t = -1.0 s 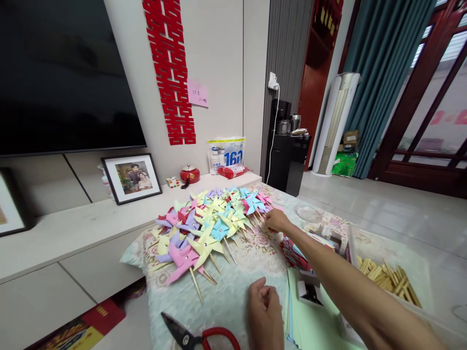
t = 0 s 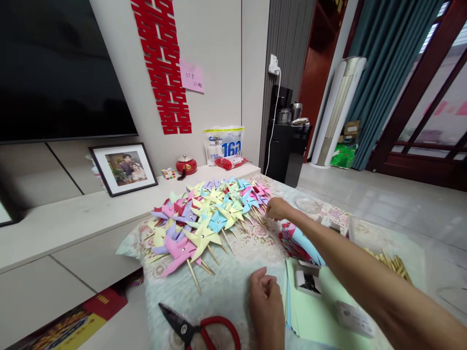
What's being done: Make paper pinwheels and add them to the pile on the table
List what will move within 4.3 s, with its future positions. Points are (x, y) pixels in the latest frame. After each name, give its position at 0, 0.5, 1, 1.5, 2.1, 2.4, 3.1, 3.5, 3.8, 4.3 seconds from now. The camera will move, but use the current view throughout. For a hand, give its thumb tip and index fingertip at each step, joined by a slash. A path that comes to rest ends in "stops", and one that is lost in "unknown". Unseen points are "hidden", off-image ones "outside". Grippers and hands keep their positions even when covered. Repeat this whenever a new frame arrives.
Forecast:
small white cardboard box: (314, 232) (315, 230) (311, 232) (312, 221) (312, 211) (313, 208) (311, 208) stops
left hand: (275, 276)/(266, 271) (275, 281)/(267, 271) (283, 273)/(280, 266) (316, 258)/(313, 249) (318, 262)/(310, 248) (318, 263)/(311, 249) (319, 264)/(311, 249) (320, 264)/(310, 245) (325, 269)/(320, 245) (327, 275)/(329, 262)
right hand: (264, 213)/(266, 209) (323, 224)/(320, 226) (315, 244)/(315, 235) (319, 234)/(320, 230) (310, 217)/(317, 218) (313, 215)/(320, 214) (310, 213)/(315, 214) (309, 213)/(313, 214) stops

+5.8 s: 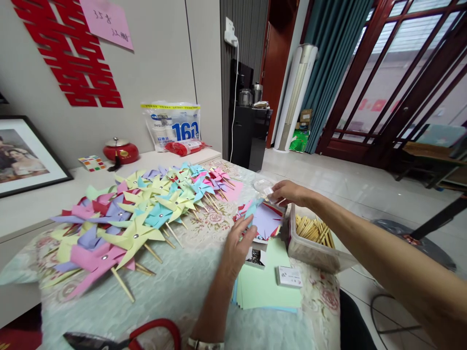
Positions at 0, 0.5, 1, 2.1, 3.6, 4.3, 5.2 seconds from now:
light blue paper square with slits: (252, 211) (229, 210) (222, 233) outside outside outside outside
small white cardboard box: (268, 191) (259, 211) hidden (261, 223) stops
left hand: (254, 225)/(253, 215) (222, 217)/(224, 212) (212, 238)/(209, 233) outside outside outside outside
right hand: (268, 199)/(273, 199) (263, 219)/(262, 213) (247, 210)/(245, 199) outside outside/(240, 325) outside/(242, 329) outside

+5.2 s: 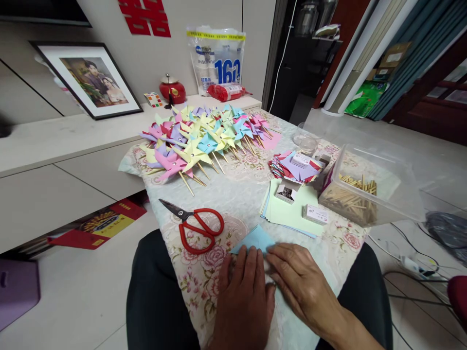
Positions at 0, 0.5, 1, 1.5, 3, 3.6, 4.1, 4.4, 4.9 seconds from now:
light blue paper square with slits: (255, 242) (257, 243) (260, 244) (261, 242) (261, 252) (261, 250) (262, 250) (263, 252) (257, 247)
left hand: (272, 278)/(265, 255) (269, 286)/(262, 258) (251, 263)/(255, 252) (252, 253)/(256, 248) (258, 241)/(259, 243) (257, 251)/(260, 243) (255, 250)/(257, 253) (259, 253)/(261, 255) (253, 247)/(253, 254)
right hand: (275, 273)/(264, 258) (272, 279)/(263, 258) (283, 264)/(273, 248) (278, 261)/(270, 246) (262, 281)/(259, 249) (264, 239)/(264, 248) (264, 236)/(265, 245) (263, 238)/(267, 249) (260, 239)/(259, 241)

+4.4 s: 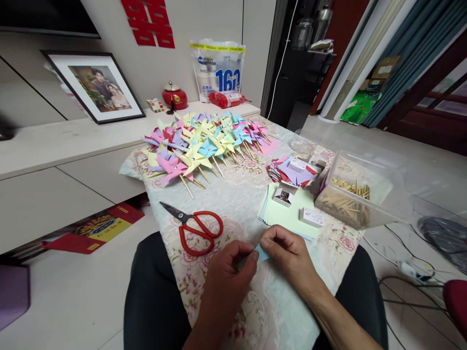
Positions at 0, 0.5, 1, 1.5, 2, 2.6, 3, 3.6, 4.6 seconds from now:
light blue paper square with slits: (260, 253) (255, 249) (249, 209) (248, 181) (247, 185) (249, 189) (249, 190) (249, 190) (246, 189)
left hand: (256, 254)/(258, 256) (251, 248)/(251, 255) (245, 208)/(242, 214) (247, 182)/(244, 187) (245, 183)/(243, 188) (242, 183)/(243, 180) (244, 188)/(244, 180) (248, 190)/(244, 180) (242, 185)/(243, 190)
right hand: (260, 239)/(265, 250) (257, 240)/(257, 242) (258, 197)/(252, 206) (253, 178)/(256, 181) (252, 188)/(250, 174) (255, 185)/(253, 177) (255, 184)/(252, 177) (254, 184)/(253, 178) (257, 179)/(252, 177)

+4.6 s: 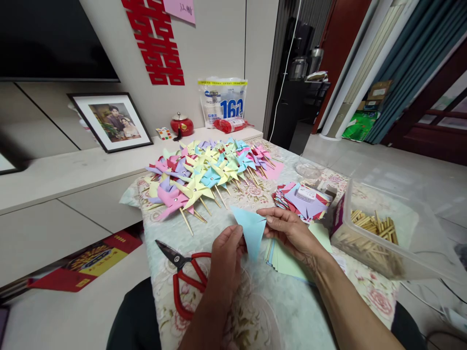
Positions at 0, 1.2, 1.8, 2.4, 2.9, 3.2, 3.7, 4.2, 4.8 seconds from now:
light blue paper square with slits: (252, 229) (255, 230) (259, 232) (262, 237) (265, 223) (263, 223) (266, 231) (253, 224) (259, 220)
left hand: (247, 225)/(249, 230) (250, 226)/(252, 233) (254, 228)/(256, 237) (259, 230)/(258, 238) (273, 242)/(260, 222) (265, 235)/(257, 221) (272, 245)/(267, 228) (257, 230)/(250, 242) (240, 222)/(253, 220)
right hand: (264, 218)/(258, 214) (263, 230)/(258, 213) (263, 236)/(255, 214) (261, 234)/(255, 216) (265, 220)/(263, 207) (263, 227)/(259, 211) (264, 230)/(259, 204) (262, 226)/(257, 202) (265, 215)/(270, 197)

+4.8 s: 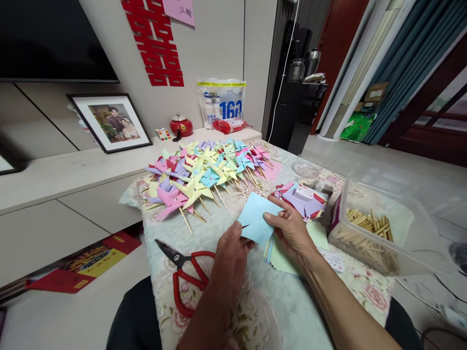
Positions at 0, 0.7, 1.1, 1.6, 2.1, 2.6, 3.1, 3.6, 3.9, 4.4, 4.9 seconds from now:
light blue paper square with slits: (258, 219) (247, 223) (245, 222) (228, 220) (229, 221) (229, 220) (231, 220) (239, 221) (247, 226) (251, 215) (245, 221)
left hand: (239, 220)/(252, 218) (253, 223)/(247, 217) (251, 224)/(246, 220) (236, 219)/(229, 216) (236, 220)/(233, 220) (238, 222)/(233, 222) (239, 220)/(234, 219) (243, 223)/(239, 219) (251, 228)/(250, 223) (243, 221)/(246, 217) (252, 225)/(248, 221)
right hand: (263, 214)/(268, 197) (260, 217)/(263, 200) (259, 219)/(262, 201) (257, 230)/(246, 227) (251, 234)/(245, 239) (252, 234)/(245, 239) (253, 232)/(246, 237) (265, 213)/(262, 201) (258, 221)/(259, 201) (260, 215)/(262, 203) (253, 224)/(255, 210)

